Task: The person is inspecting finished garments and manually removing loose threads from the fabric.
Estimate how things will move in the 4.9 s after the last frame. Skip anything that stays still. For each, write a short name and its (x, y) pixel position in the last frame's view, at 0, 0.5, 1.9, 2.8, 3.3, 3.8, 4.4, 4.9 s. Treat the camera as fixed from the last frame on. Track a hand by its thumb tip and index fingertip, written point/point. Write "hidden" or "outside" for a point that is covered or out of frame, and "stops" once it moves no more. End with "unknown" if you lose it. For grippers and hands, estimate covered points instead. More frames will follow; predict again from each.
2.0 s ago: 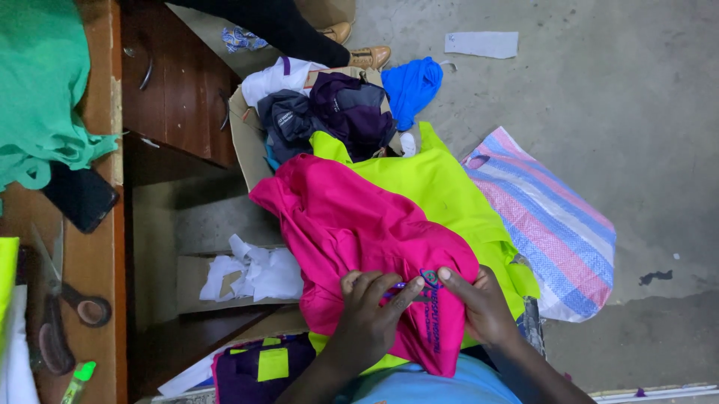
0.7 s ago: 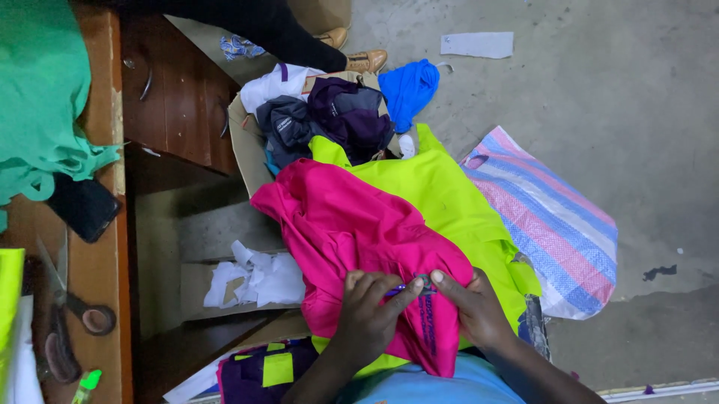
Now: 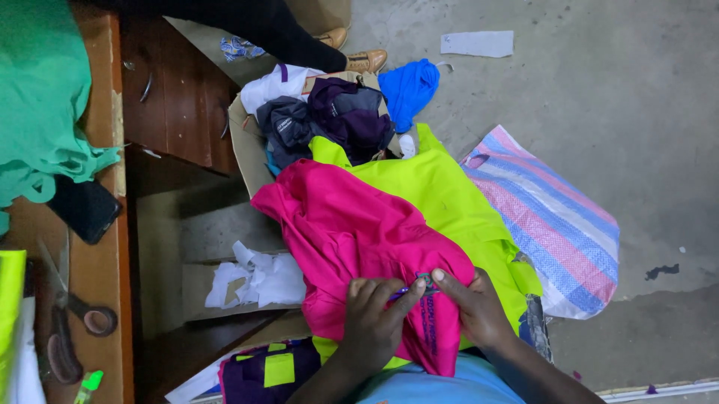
purple thread snips: (401, 292) (407, 301) (408, 300) (408, 302) (414, 304) (421, 304) (416, 303) (414, 304)
left hand: (406, 300)/(422, 282) (416, 312)/(419, 286) (416, 309)/(421, 286) (421, 308)/(422, 278) (427, 311)/(424, 283) (430, 313)/(427, 285) (424, 309)/(421, 285) (418, 310)/(421, 285)
right hand: (433, 275)/(428, 276) (441, 269)/(431, 265) (440, 273)/(431, 267) (447, 277)/(439, 275) (441, 278)/(440, 277) (437, 281)/(442, 290) (438, 279)/(434, 278) (436, 278)/(433, 279)

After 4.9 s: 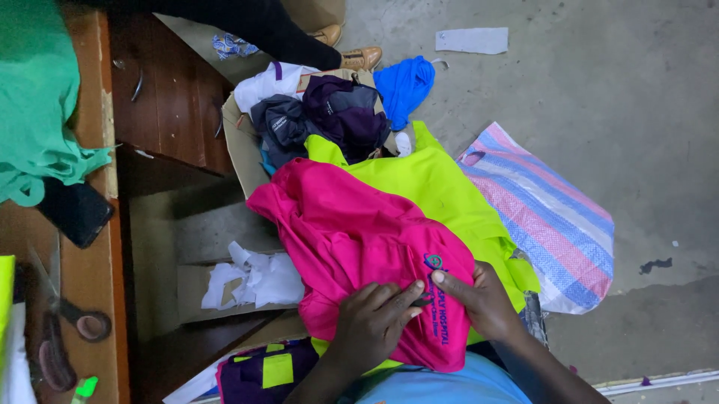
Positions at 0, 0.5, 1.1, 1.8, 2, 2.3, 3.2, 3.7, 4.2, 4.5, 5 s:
purple thread snips: (413, 303) (413, 302) (415, 302) (409, 319) (408, 319) (408, 317) (416, 311) stops
left hand: (417, 309)/(420, 284) (420, 307)/(420, 282) (422, 301)/(421, 283) (415, 323)/(420, 296) (414, 322)/(420, 295) (411, 323)/(420, 297) (418, 316)/(421, 293) stops

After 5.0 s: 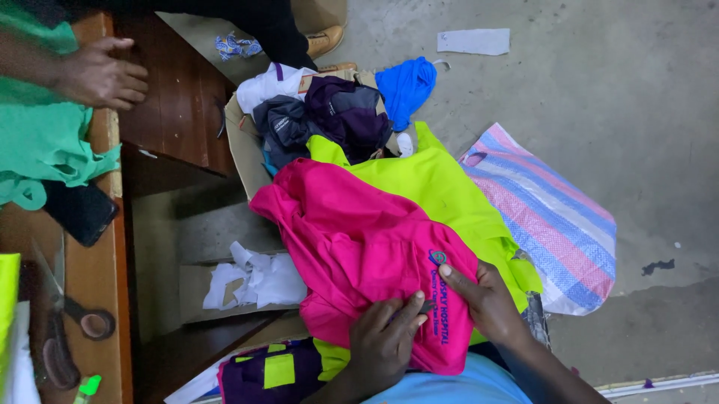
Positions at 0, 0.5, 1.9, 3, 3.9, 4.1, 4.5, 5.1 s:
purple thread snips: (420, 310) (423, 320) (425, 315) (409, 324) (408, 322) (408, 322) (413, 317) (415, 317)
left hand: (422, 317)/(421, 295) (431, 325)/(430, 300) (431, 322)/(426, 299) (419, 332)/(423, 308) (417, 330)/(425, 308) (422, 330)/(428, 308) (423, 322)/(427, 306) (419, 318)/(428, 305)
right hand: (441, 270)/(433, 274) (439, 273)/(435, 277) (432, 281)/(433, 284) (451, 265)/(431, 273) stops

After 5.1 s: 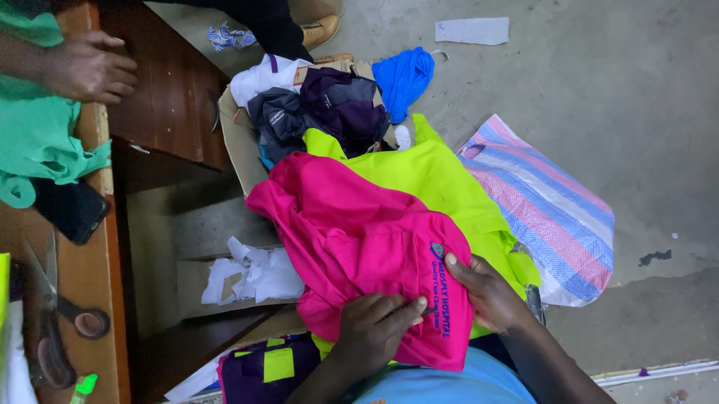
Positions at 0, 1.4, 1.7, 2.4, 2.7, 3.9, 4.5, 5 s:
purple thread snips: (411, 312) (427, 326) (428, 322) (423, 319) (423, 320) hidden hidden (395, 304)
left hand: (415, 313)/(424, 301) (434, 337)/(427, 312) (431, 331)/(427, 313) (428, 328)/(421, 310) (428, 329)/(422, 310) (352, 245)/(341, 207) (415, 329)/(436, 300) (414, 302)/(393, 258)
right hand: (447, 260)/(424, 266) (460, 239)/(436, 235) (460, 240)/(435, 237) (460, 243)/(438, 238) (461, 243)/(440, 242) (430, 326)/(418, 272) (430, 321)/(413, 282) (432, 299)/(421, 292)

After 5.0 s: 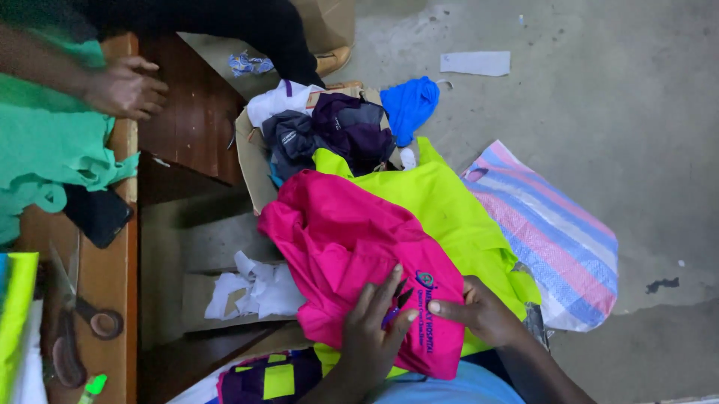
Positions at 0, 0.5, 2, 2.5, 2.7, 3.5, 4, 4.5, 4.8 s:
pink garment with embroidered logo: (364, 265) (373, 265) (396, 252) (395, 264) (387, 265) (370, 260) stops
purple thread snips: (394, 311) (322, 264) (73, 342) (79, 333) stops
green lighter: (92, 389) (92, 389) (92, 389) (92, 389) (92, 389) (408, 301) (405, 303) (408, 304) (411, 296)
left hand: (412, 309)/(394, 266) (340, 262)/(328, 270) (63, 336)/(41, 339) (74, 365)/(47, 380) (134, 373)/(77, 396) (412, 307)/(418, 312) (396, 284)/(410, 313) (397, 286)/(409, 311) (398, 280)/(411, 305)
right hand: (430, 308)/(419, 301) (451, 263)/(447, 279) (456, 271)/(456, 245) (491, 254)/(484, 225) (483, 252)/(471, 230) (451, 290)/(435, 264) (446, 290)/(420, 274) (447, 291)/(420, 273) (443, 306)/(422, 281)

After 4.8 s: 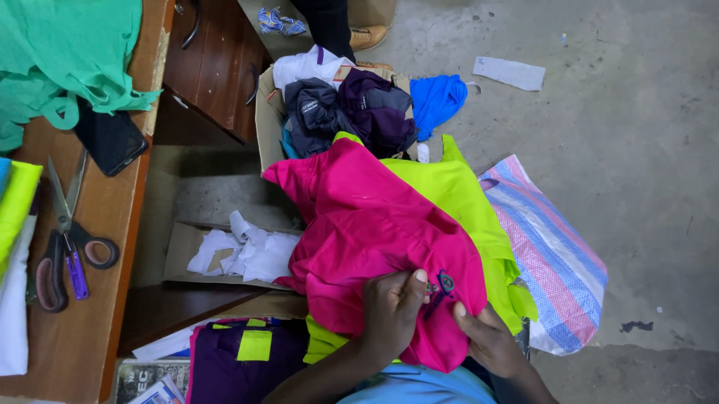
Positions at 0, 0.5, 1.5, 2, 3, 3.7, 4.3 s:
pink garment with embroidered logo: (382, 247) (382, 248) (386, 247) (388, 247) (390, 246) (376, 247) (430, 296)
green lighter: (426, 291) (433, 292) (424, 305) (426, 313) (436, 304) (436, 264) (363, 281)
left hand: (419, 272)/(425, 300) (432, 273)/(421, 305) (421, 287)/(410, 314) (426, 300)/(411, 325) (433, 288)/(419, 317) (456, 277)/(463, 281) (371, 282)/(357, 285)
right hand: (455, 306)/(435, 277) (463, 303)/(443, 272) (484, 275)/(446, 257) (489, 272)/(452, 255) (484, 278)/(446, 260) (479, 281)/(417, 282) (572, 273)/(572, 272)

